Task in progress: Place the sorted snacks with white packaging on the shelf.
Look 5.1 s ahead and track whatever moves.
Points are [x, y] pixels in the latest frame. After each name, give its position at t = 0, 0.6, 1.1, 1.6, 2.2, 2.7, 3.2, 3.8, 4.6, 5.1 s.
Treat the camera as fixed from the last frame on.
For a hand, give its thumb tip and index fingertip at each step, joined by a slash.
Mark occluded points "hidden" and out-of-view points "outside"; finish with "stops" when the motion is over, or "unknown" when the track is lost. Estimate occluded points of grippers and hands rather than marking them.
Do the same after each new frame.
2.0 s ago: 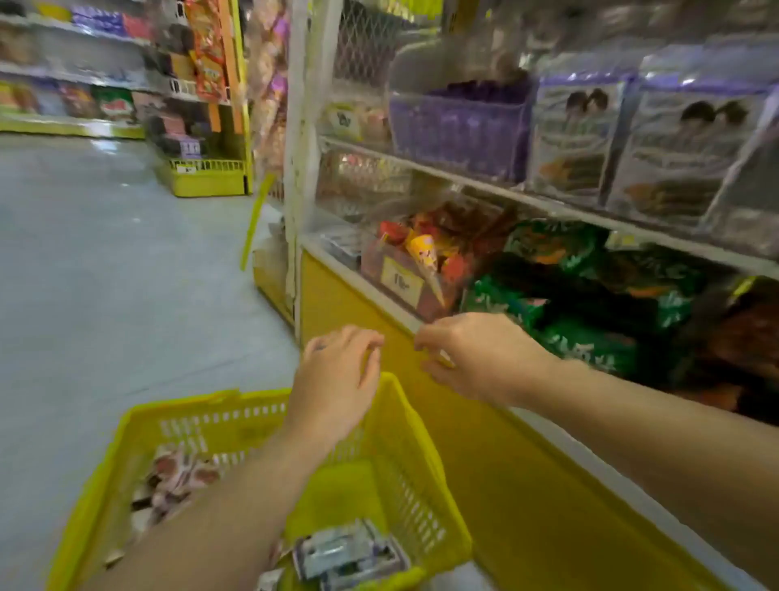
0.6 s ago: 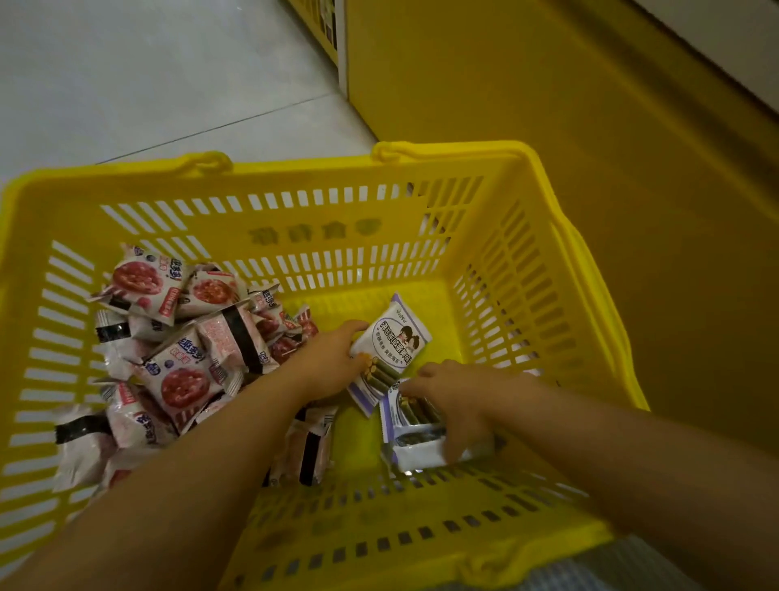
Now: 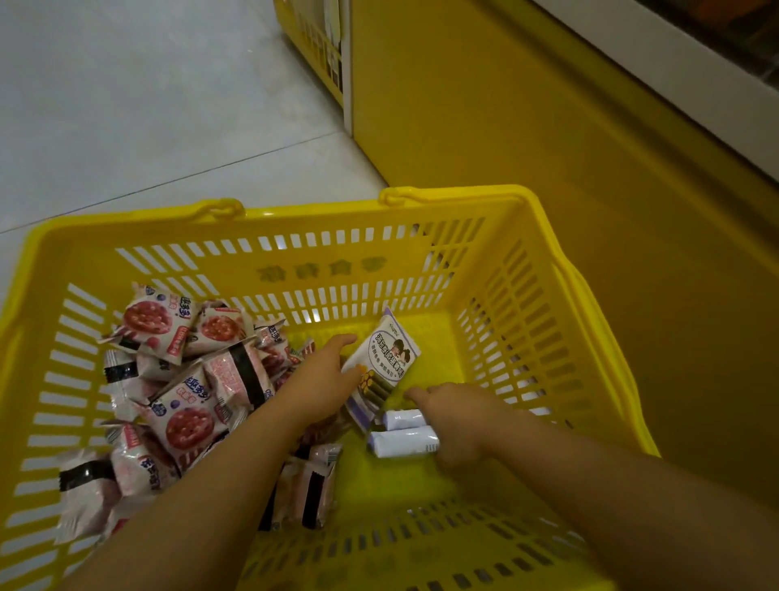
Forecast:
white and purple seaweed roll packet: [380, 368] [361, 357] hidden hidden hidden hidden hidden hidden hidden hidden
pair of white and purple seaweed roll packets: [405, 434] [440, 316] hidden hidden hidden hidden hidden hidden hidden hidden
left hand: [363, 363]/[355, 329] [341, 323]/[375, 318] unknown
right hand: [437, 450]/[411, 400] [467, 346]/[448, 288] unknown

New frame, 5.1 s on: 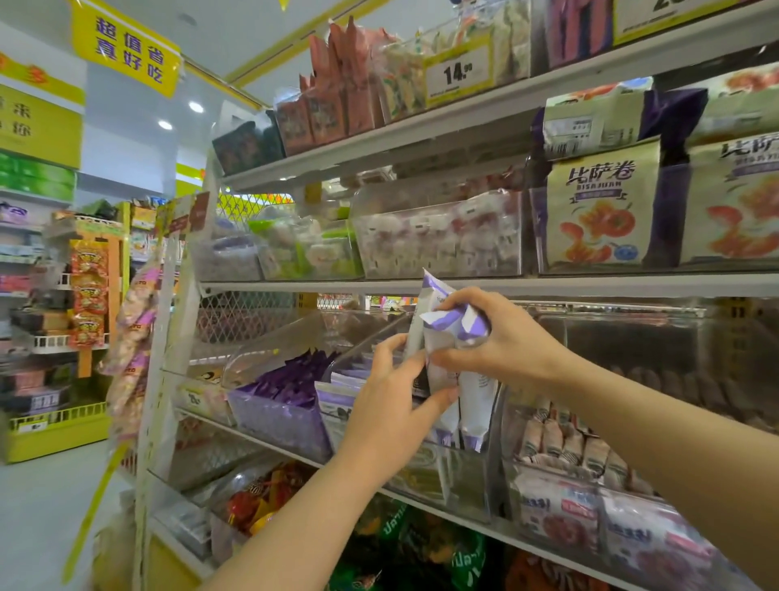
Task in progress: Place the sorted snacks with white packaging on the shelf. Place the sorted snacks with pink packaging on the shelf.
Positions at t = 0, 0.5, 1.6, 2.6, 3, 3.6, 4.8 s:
white and purple seaweed roll packet: [424, 327] [401, 330] [456, 318] [463, 406] [444, 457] hidden hidden
pair of white and purple seaweed roll packets: [463, 375] [457, 383] [479, 447] [479, 447] [479, 447] hidden hidden
left hand: [455, 382]/[448, 343] [431, 394]/[415, 337] [421, 322]/[417, 311] [484, 427]/[472, 397] [293, 555]/[305, 538] outside outside
right hand: [431, 355]/[438, 310] [417, 361]/[428, 334] [475, 282]/[453, 273] [463, 369]/[468, 348] [311, 549]/[309, 540] outside outside

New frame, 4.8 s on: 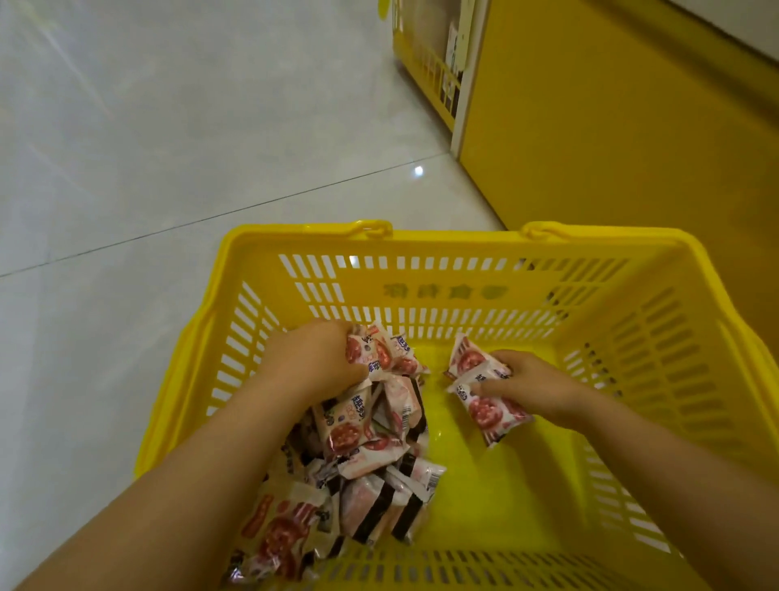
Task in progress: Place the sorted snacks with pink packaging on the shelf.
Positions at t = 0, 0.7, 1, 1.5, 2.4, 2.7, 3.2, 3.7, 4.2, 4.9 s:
bunch of small pink snack packets: [484, 390] [490, 396] [463, 409] [498, 353] [478, 381] [492, 364] [495, 381] [576, 335] hidden hidden
bunch of small pink snack packets: [369, 350] [406, 356] [414, 358] [403, 356] [436, 425] [423, 453] [421, 476] [482, 364] hidden hidden
left hand: [368, 360]/[353, 317] [405, 364]/[390, 332] [409, 369]/[407, 331] [407, 370]/[401, 325] [425, 436]/[422, 409] [417, 470]/[407, 437] [410, 484]/[419, 444] [494, 384]/[487, 345] unknown
right hand: [470, 389]/[472, 372] [492, 417]/[493, 366] [463, 435]/[460, 414] [493, 379]/[503, 351] [461, 396]/[471, 387] [482, 389]/[491, 364] [485, 403]/[486, 358] [560, 355]/[576, 322] unknown

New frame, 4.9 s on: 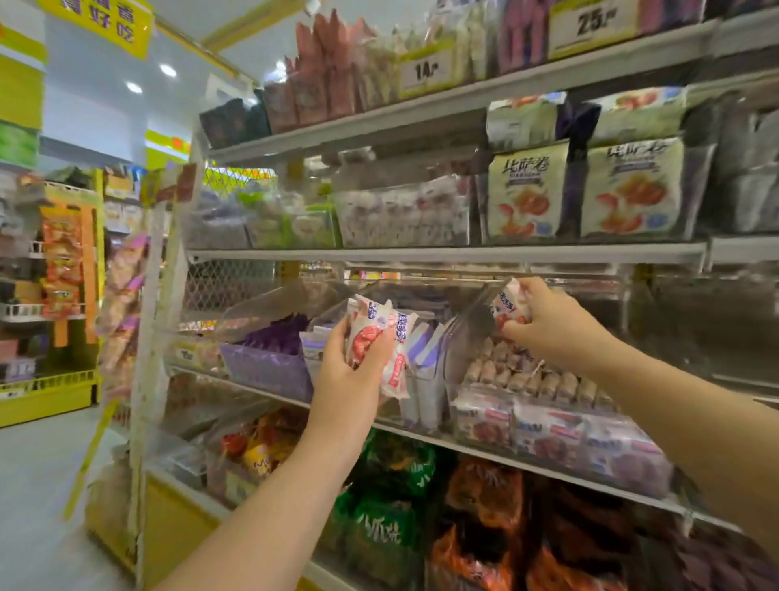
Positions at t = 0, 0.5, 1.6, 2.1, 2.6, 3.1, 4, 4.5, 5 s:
bunch of small pink snack packets: [511, 305] [505, 304] hidden [505, 322] [505, 322] [505, 322] [505, 322] hidden hidden
bunch of small pink snack packets: [379, 344] [379, 303] [479, 299] [553, 310] [526, 318] [528, 318] [526, 318] hidden hidden
left hand: [395, 330]/[373, 306] [390, 294]/[373, 274] [480, 281]/[479, 272] [526, 328]/[516, 298] [462, 338]/[470, 322] [463, 342]/[472, 326] [463, 342]/[471, 328] [389, 361]/[403, 350] outside
right hand: [501, 322]/[515, 286] [496, 307]/[511, 293] [503, 291]/[506, 251] [543, 320]/[543, 288] [515, 340]/[517, 295] [529, 345]/[527, 298] [529, 330]/[522, 299] [478, 323]/[472, 308] outside

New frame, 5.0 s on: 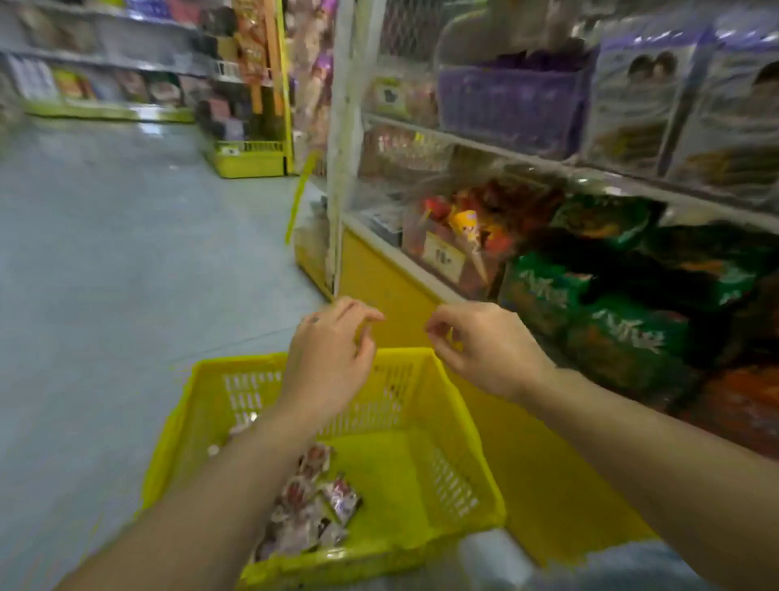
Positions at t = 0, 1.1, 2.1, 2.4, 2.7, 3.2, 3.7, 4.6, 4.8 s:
bunch of small pink snack packets: hidden [338, 477] [383, 460] [381, 479] [362, 488] [349, 498] [368, 471] stops
bunch of small pink snack packets: hidden hidden [336, 477] [338, 475] [321, 480] [320, 478] [311, 463] [298, 482] [333, 488]
left hand: [367, 336]/[382, 322] [286, 492]/[288, 465] [343, 509]/[348, 470] [334, 482]/[334, 457] [312, 475]/[311, 464] [307, 484]/[307, 464] [305, 466]/[294, 463] [289, 485]/[285, 477] [332, 493]/[332, 486]
right hand: [432, 337]/[425, 334] [337, 484]/[347, 481] [377, 458]/[388, 449] [374, 478]/[386, 465] [358, 488]/[363, 491] [340, 501]/[344, 493] [363, 494]/[365, 473] [365, 489]/[368, 459] [364, 481]/[373, 450]

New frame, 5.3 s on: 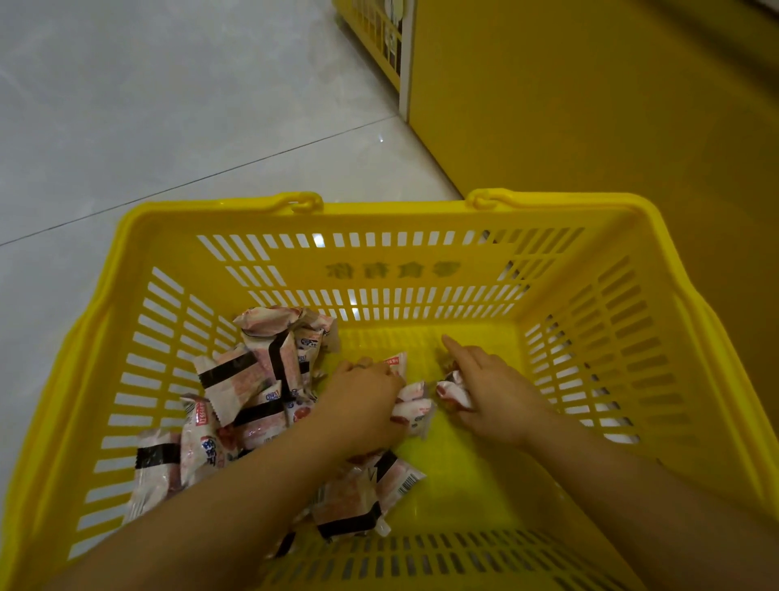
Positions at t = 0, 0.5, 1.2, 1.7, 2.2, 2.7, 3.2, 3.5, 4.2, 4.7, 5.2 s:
bunch of small pink snack packets: [455, 390] [469, 367] [503, 320] hidden hidden hidden hidden hidden hidden hidden hidden
bunch of small pink snack packets: [410, 400] [414, 384] [435, 334] outside hidden hidden hidden hidden hidden hidden hidden
left hand: [413, 417]/[398, 385] [413, 406]/[414, 352] [460, 343]/[423, 298] unknown
right hand: [443, 408]/[443, 327] [451, 374]/[476, 317] [476, 331]/[511, 301] unknown

